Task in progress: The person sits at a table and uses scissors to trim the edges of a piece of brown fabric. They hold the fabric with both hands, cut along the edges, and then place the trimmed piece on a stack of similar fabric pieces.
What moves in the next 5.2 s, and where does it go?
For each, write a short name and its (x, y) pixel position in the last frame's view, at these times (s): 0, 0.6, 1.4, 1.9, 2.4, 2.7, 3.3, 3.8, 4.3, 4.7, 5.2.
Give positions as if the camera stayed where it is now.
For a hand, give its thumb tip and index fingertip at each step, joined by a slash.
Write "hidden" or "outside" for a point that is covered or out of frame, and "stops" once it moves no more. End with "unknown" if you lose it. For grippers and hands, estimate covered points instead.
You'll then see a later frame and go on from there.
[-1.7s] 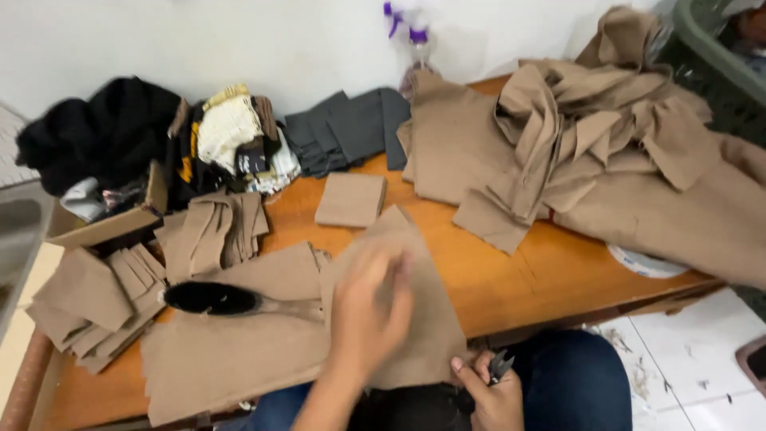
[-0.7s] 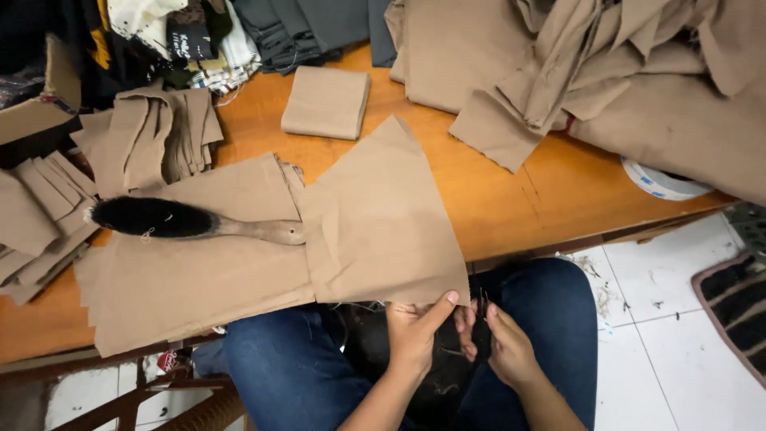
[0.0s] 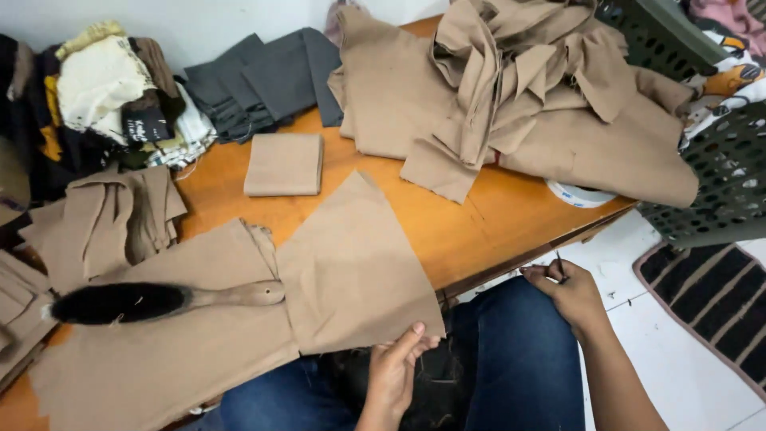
angular brown fabric panel: (357, 273) (365, 275) (367, 275) stops
small black scissors: (558, 271) (626, 282) (473, 352) (469, 361) stops
left hand: (421, 326)/(425, 332) (432, 336)/(418, 319) (443, 333)/(425, 321) (442, 337)/(427, 330) (443, 339)/(441, 352) (444, 341)/(436, 344) (444, 344)/(436, 344) (445, 343)/(440, 348) (446, 343)/(439, 346) (446, 343)/(437, 344) (442, 335)/(440, 343)
right hand: (528, 274)/(562, 283) (598, 268)/(605, 292) (470, 333)/(464, 359) (466, 337)/(461, 371) stops

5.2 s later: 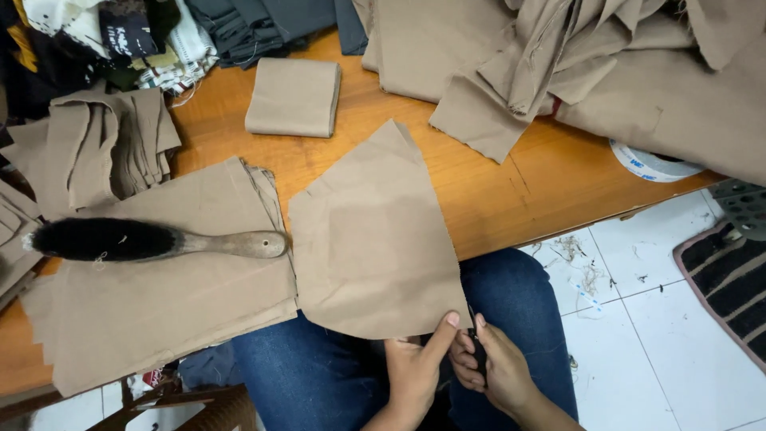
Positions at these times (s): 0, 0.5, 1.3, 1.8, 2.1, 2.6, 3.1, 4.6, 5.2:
angular brown fabric panel: (376, 239) (379, 244) (379, 245) (382, 246) (383, 247) (382, 250) stops
small black scissors: (476, 335) (476, 336) (474, 330) (476, 329) (479, 334) (477, 327) (476, 326) (477, 319) (476, 318)
left hand: (454, 313)/(450, 321) (454, 315)/(450, 321) (455, 317)/(450, 316) (455, 319)/(446, 311) (455, 320)/(453, 319) (455, 323)/(451, 319) (453, 324)/(448, 317) (446, 328)/(440, 313) (444, 323)/(444, 312)
right hand: (477, 313)/(469, 352) (475, 314)/(470, 352) (479, 311)/(472, 353) (478, 312)/(472, 356) (480, 310)/(472, 353) (480, 308)/(468, 354) (479, 309)/(465, 351) (481, 304)/(473, 354) (480, 300)/(446, 339)

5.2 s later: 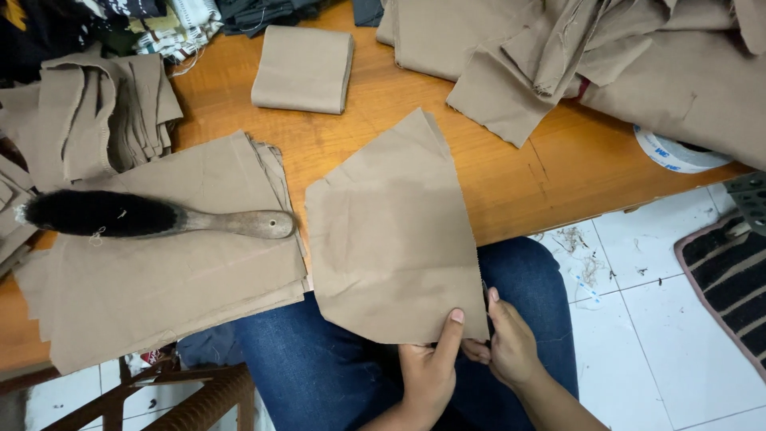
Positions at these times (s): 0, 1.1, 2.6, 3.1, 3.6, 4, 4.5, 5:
right hand: (492, 288)/(455, 327) (493, 292)/(474, 338) (489, 291)/(457, 328) (486, 288)/(463, 326) (492, 289)/(467, 318) (492, 286)/(461, 314) (494, 289)/(460, 310) (493, 286)/(464, 325)

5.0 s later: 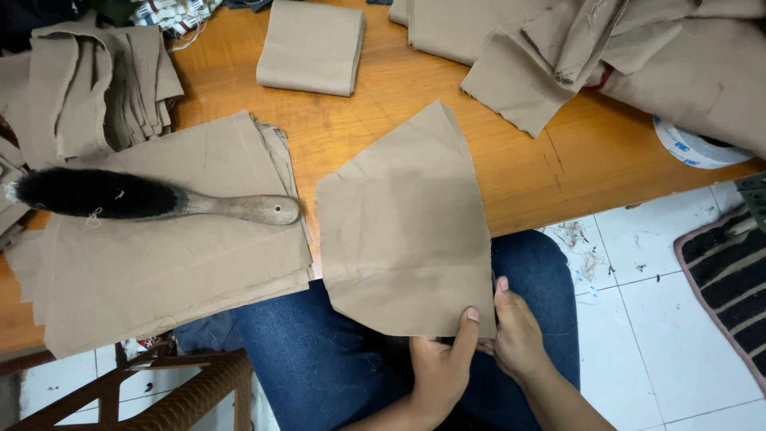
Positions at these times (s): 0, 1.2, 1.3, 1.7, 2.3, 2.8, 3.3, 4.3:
small black scissors: (494, 289) (496, 292) (496, 292) (495, 282) (495, 278) (497, 279) (498, 278) (498, 271)
right hand: (502, 279)/(471, 318) (505, 273)/(482, 303) (504, 272)/(477, 313) (506, 272)/(457, 283) (505, 272)/(457, 275) (506, 264)/(478, 274) (510, 263)/(479, 278) (508, 263)/(461, 266)

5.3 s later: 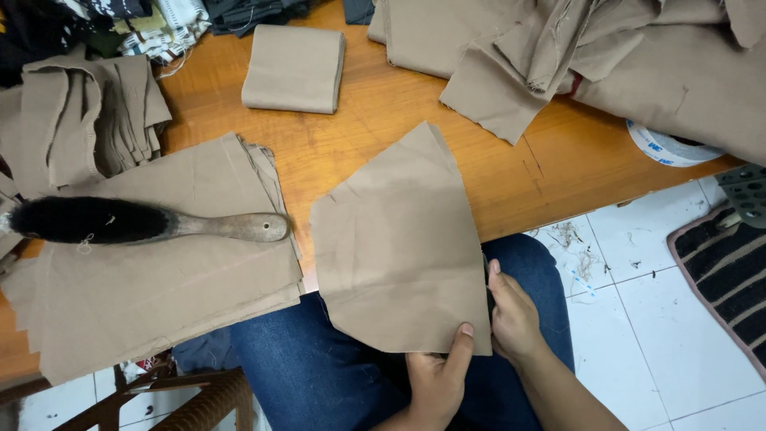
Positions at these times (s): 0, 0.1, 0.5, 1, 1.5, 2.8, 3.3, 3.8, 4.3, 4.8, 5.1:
angular brown fabric panel: (402, 249) (403, 249) (403, 250) (404, 252) (408, 257) (417, 251) (404, 262) (405, 271) (413, 276) stops
small black scissors: (487, 274) (487, 274) (487, 272) (488, 275) (490, 271) (503, 286) (494, 297) (491, 309) (490, 311) (490, 301) (491, 297)
left hand: (466, 326)/(455, 303) (466, 327)/(452, 302) (468, 328)/(457, 304) (467, 330)/(456, 307) (468, 335)/(453, 307) (426, 325)/(405, 278) (435, 299)/(418, 269) (432, 301)/(409, 273) (457, 310)/(434, 285) (463, 313)/(437, 285) (465, 315)/(443, 289)
right hand: (496, 262)/(458, 266) (498, 261)/(458, 267) (496, 259)/(453, 273) (497, 260)/(471, 278) (500, 256)/(463, 271) (480, 294)/(467, 275) (469, 306)/(467, 302) (496, 291)/(472, 309) (496, 290)/(456, 289) stops

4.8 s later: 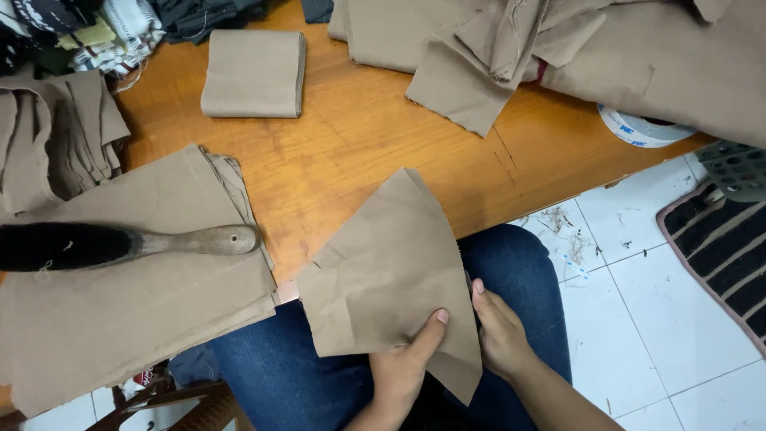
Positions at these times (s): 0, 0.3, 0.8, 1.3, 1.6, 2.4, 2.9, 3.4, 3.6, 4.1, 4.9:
angular brown fabric panel: (394, 280) (395, 281) (396, 282) (396, 283) (397, 284) (399, 286) (399, 286) (401, 287) (402, 288) stops
small black scissors: (472, 297) (471, 293) (471, 290) (475, 298) (475, 294) (472, 278) (471, 275) (475, 277) (474, 270) stops
left hand: (441, 312)/(415, 286) (443, 314)/(421, 289) (443, 315)/(422, 290) (441, 316)/(419, 289) (443, 318)/(417, 290) (445, 319)/(420, 292) (444, 320)/(421, 291) (447, 322)/(416, 289) (448, 323)/(420, 290) (449, 324)/(418, 291) (452, 327)/(422, 294)
right hand: (478, 282)/(438, 286) (478, 281)/(436, 289) (478, 281)/(433, 290) (479, 280)/(442, 284) (479, 277)/(440, 282) (479, 271)/(440, 290) (477, 270)/(434, 276) (480, 263)/(447, 278) stops

